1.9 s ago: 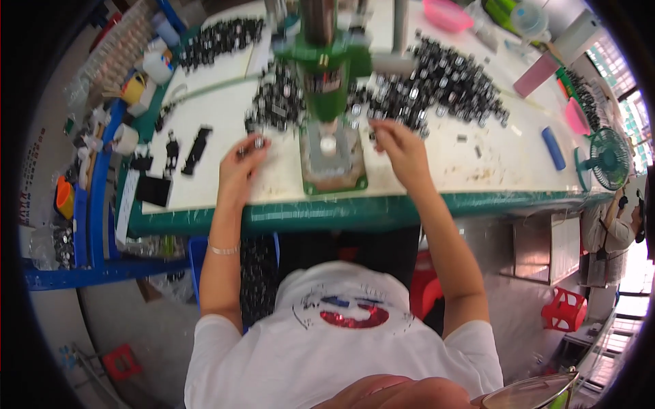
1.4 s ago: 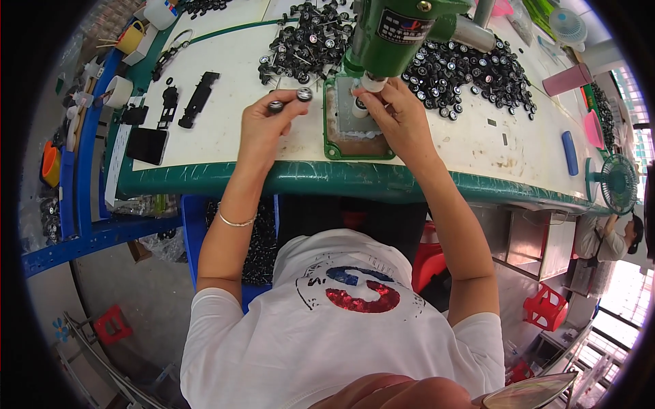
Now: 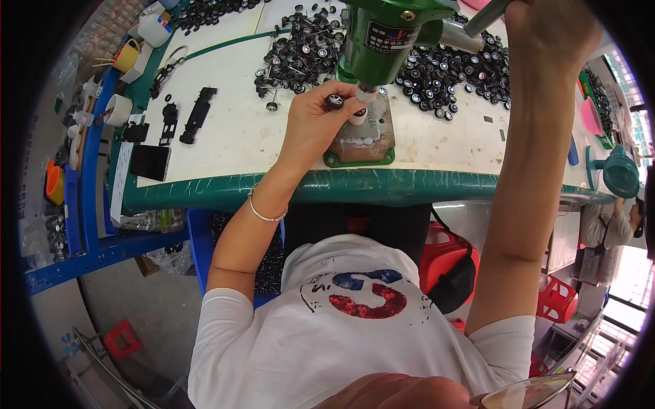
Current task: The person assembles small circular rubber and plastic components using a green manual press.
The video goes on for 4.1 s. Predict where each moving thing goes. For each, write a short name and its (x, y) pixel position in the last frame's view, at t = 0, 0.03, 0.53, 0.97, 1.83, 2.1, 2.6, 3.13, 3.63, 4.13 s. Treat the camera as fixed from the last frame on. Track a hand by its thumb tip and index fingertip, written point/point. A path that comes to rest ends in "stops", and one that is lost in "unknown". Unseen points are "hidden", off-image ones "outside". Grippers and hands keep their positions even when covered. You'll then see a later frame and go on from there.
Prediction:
metal press lever: (491, 13) (492, 14) (516, 22) outside outside outside outside outside outside outside
axle with two black wheels: (334, 102) (334, 102) (334, 106) (321, 95) (256, 114) (259, 115) (283, 111) (306, 109) (324, 105) (323, 112)
black wheel on metal axle: (272, 104) (272, 104) (272, 104) (272, 104) (278, 105) (296, 104) (327, 101) (353, 94) hidden hidden
small black wheel: hidden hidden hidden hidden (450, 117) (409, 105) (355, 109) stops
left hand: (362, 103)/(363, 94) (363, 103)/(364, 94) (361, 106)/(360, 94) (346, 92)/(345, 79) (277, 109)/(271, 106) (291, 107)/(290, 107) (325, 108)/(327, 97) (352, 104)/(351, 94) (365, 100)/(364, 93) (365, 103)/(363, 96)

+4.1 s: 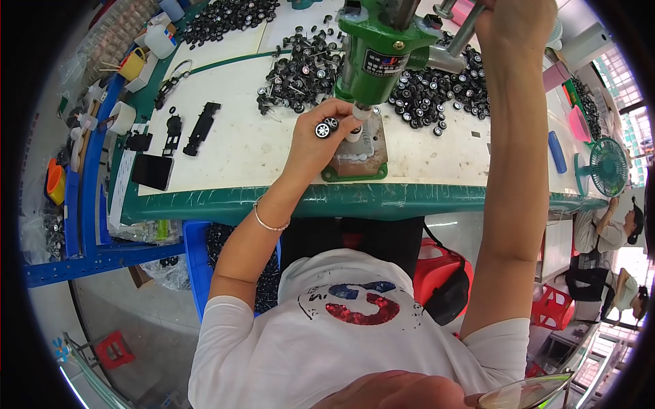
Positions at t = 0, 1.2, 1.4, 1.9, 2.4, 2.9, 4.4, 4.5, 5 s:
metal press lever: (470, 22) (461, 14) (462, 14) (454, 13) (454, 13) (454, 13) (464, 20) (468, 21) (482, 27)
axle with two black wheels: (322, 130) (325, 132) (290, 121) (219, 131) (249, 118) hidden (327, 120) stops
small black wheel: hidden hidden hidden (438, 125) (404, 124) (357, 126) stops
left hand: (361, 122)/(359, 115) (356, 123)/(355, 111) (326, 110)/(319, 96) (243, 116)/(239, 107) (270, 117)/(260, 119) (256, 120)/(254, 110) (360, 124)/(357, 111) stops

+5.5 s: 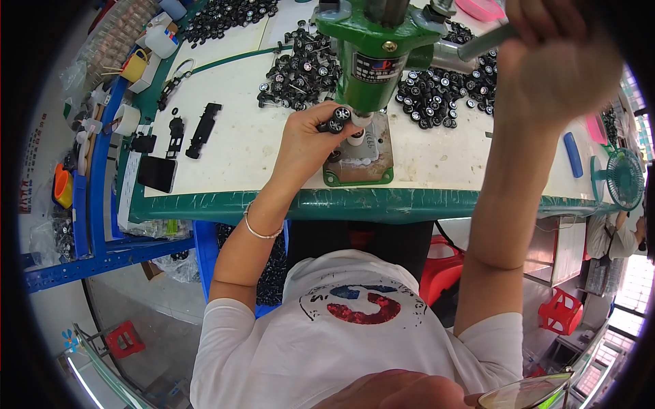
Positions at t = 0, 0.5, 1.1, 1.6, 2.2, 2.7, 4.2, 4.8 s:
metal press lever: (496, 38) (497, 39) (471, 2) stops
axle with two black wheels: (323, 127) (336, 129) (230, 228) hidden hidden hidden hidden hidden
black wheel on metal axle: hidden hidden hidden hidden hidden (261, 111) (297, 101) hidden
small black wheel: hidden hidden hidden (447, 130) (453, 126) (457, 129) (356, 134) (356, 134)
left hand: (356, 129)/(356, 119) (365, 126)/(363, 122) (249, 232)/(247, 231) (257, 136)/(253, 142) (273, 95)/(260, 90) (273, 111)/(271, 99) (297, 109)/(300, 97) (362, 124)/(362, 116)

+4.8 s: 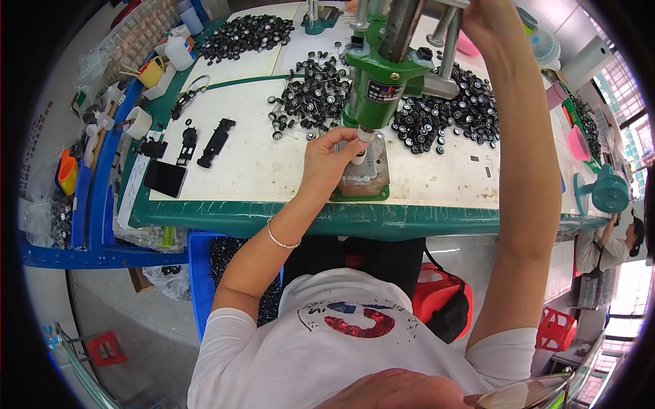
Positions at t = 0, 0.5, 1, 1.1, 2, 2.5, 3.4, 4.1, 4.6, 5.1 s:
metal press lever: (452, 39) (459, 51) (491, 79) (497, 80) (453, 43) (453, 43) (453, 43) (453, 43) (453, 40) (451, 47)
black wheel on metal axle: hidden hidden hidden hidden (254, 133) (259, 137) (288, 144) (318, 145) (336, 142) (335, 145)
black wheel on metal axle: (277, 135) (277, 135) (277, 135) (277, 135) (277, 135) (290, 132) (316, 127) (352, 130) hidden hidden
small black wheel: (310, 136) (310, 136) (310, 136) (310, 136) (310, 136) (324, 142) (354, 157) (360, 149) stops
left hand: (364, 144)/(364, 137) (362, 144)/(363, 138) (362, 146)/(362, 139) (361, 148)/(361, 139) (273, 138)/(268, 127) (276, 137)/(274, 132) (319, 137)/(319, 132) (351, 142)/(351, 135) (364, 142)/(363, 136) (365, 144)/(366, 139)
right hand: outside outside (572, 47)/(543, 83) (569, 61)/(536, 74) (448, 115)/(440, 100) (314, 149)/(310, 144) (362, 166)/(355, 154) (365, 154)/(374, 126) outside outside

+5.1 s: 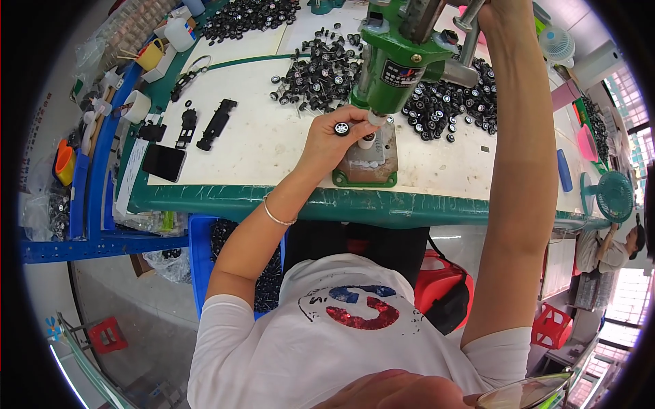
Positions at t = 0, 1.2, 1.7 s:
metal press lever: (472, 33) (505, 66) (478, 24)
black wheel on metal axle: (342, 129) (343, 133) (303, 108)
left hand: (373, 129)/(374, 123) (372, 134)/(371, 118) (328, 104)/(324, 98)
right hand: outside (599, 63)/(569, 86) outside

